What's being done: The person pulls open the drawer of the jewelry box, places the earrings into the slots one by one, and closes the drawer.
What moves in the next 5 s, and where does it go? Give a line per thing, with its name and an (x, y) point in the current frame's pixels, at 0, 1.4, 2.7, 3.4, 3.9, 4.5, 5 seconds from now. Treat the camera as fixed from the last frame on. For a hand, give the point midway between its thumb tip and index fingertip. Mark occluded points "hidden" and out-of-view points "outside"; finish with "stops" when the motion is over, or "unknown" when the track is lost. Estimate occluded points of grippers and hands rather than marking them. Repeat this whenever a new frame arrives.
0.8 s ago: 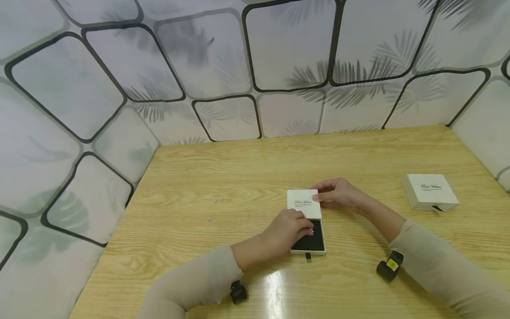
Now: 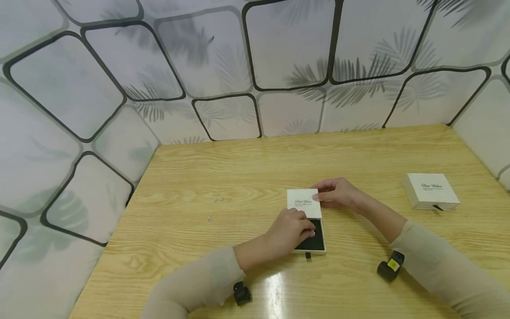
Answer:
left hand: (315, 232) (315, 232) (314, 232) (315, 232) (314, 232) (311, 226) (307, 219)

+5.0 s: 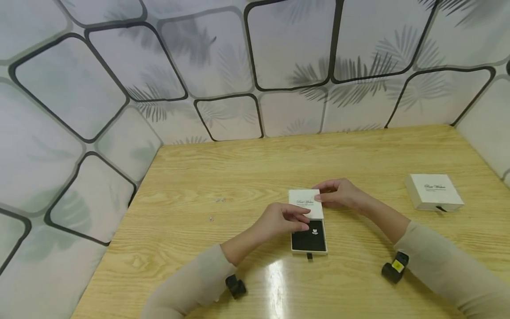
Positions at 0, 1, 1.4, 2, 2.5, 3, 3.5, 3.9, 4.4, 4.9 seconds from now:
left hand: (308, 219) (288, 213) (280, 211) (260, 207) (241, 204) (225, 204) (213, 206) (213, 211) (211, 217) (214, 219)

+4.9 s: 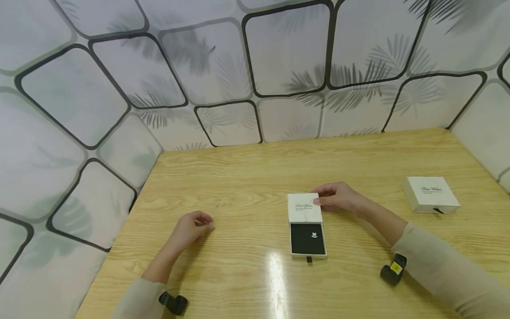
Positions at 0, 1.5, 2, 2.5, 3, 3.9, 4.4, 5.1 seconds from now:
small silver stud earring: (213, 223) (216, 220) (219, 219) (226, 218) (234, 213) (254, 216) (264, 217) (282, 221)
left hand: (213, 223) (219, 221) (222, 219) (229, 218) (236, 214) (256, 216) (266, 218) (285, 222)

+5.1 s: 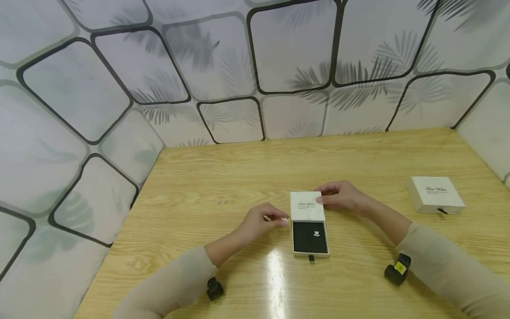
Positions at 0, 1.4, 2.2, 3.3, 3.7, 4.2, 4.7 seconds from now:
small silver stud earring: (285, 220) (304, 230) stops
left hand: (288, 220) (306, 231) stops

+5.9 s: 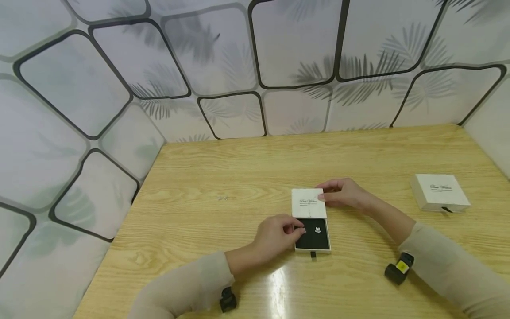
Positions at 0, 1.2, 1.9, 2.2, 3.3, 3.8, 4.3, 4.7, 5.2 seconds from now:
left hand: (303, 230) (306, 261) (321, 261) (319, 255) (318, 243) (317, 238) (316, 232) (316, 228) (316, 224)

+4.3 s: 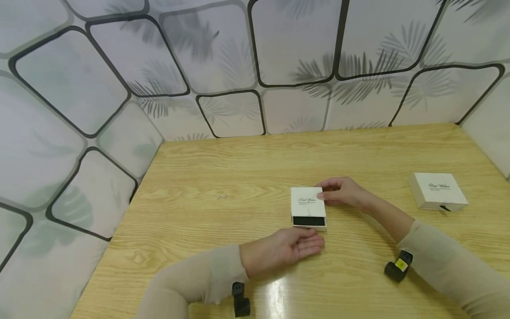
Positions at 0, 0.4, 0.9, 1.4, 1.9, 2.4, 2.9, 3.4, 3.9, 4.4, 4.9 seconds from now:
left hand: (315, 231) (315, 227) (315, 223) (315, 220) (310, 227) (296, 227) (283, 207) (287, 194) (292, 194) stops

